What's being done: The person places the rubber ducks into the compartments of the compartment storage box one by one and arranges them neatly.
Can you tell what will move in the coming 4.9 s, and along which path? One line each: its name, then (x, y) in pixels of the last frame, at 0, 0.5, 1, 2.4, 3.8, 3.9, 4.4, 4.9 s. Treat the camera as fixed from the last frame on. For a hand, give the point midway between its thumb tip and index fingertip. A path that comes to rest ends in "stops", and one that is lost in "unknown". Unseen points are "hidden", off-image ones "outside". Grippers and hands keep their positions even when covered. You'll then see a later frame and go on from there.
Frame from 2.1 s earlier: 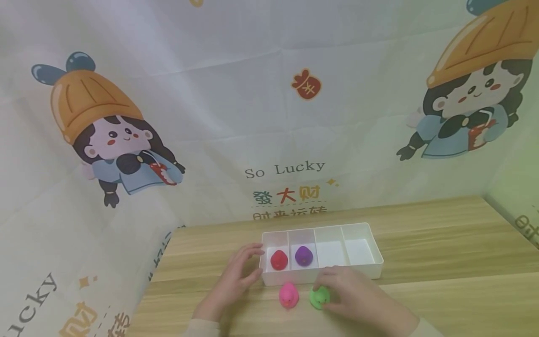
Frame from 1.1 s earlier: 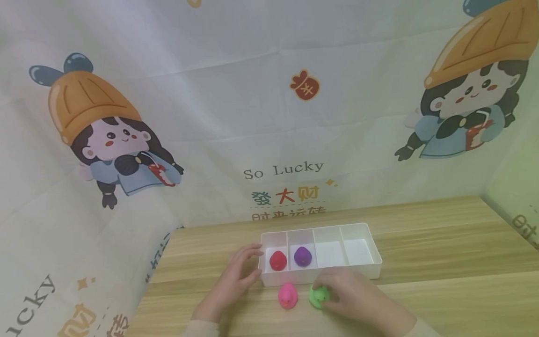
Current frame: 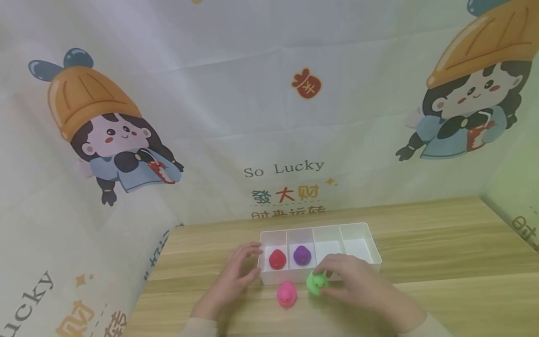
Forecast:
green rubber duck: (317, 283) (321, 273) (327, 262) (331, 249) stops
right hand: (307, 275) (311, 266) (317, 256) (320, 243) stops

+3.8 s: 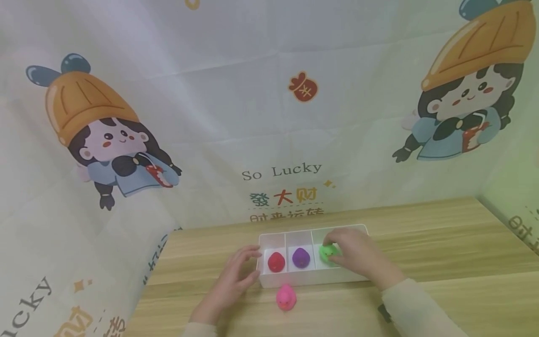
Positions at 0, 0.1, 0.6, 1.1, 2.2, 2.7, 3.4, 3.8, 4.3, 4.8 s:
right hand: (316, 247) (315, 247) (316, 247) (316, 248) (311, 245) (301, 252) (287, 268) (281, 277) (274, 287) (273, 288)

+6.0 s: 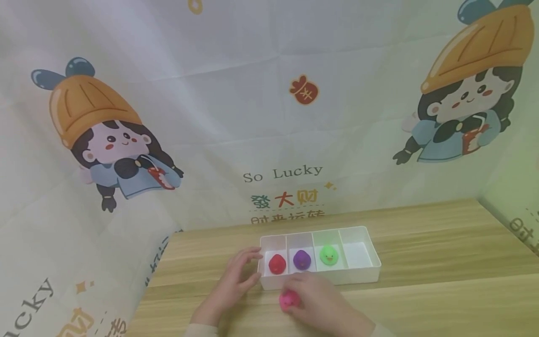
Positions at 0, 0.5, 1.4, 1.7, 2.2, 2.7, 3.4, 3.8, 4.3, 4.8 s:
pink rubber duck: (290, 301) (291, 296) (304, 280) (313, 273) (326, 263) (341, 257) (356, 250) (357, 251) (356, 255) (356, 256)
right hand: (276, 291) (279, 287) (295, 272) (302, 266) (313, 258) (327, 253) (340, 246) (341, 247) stops

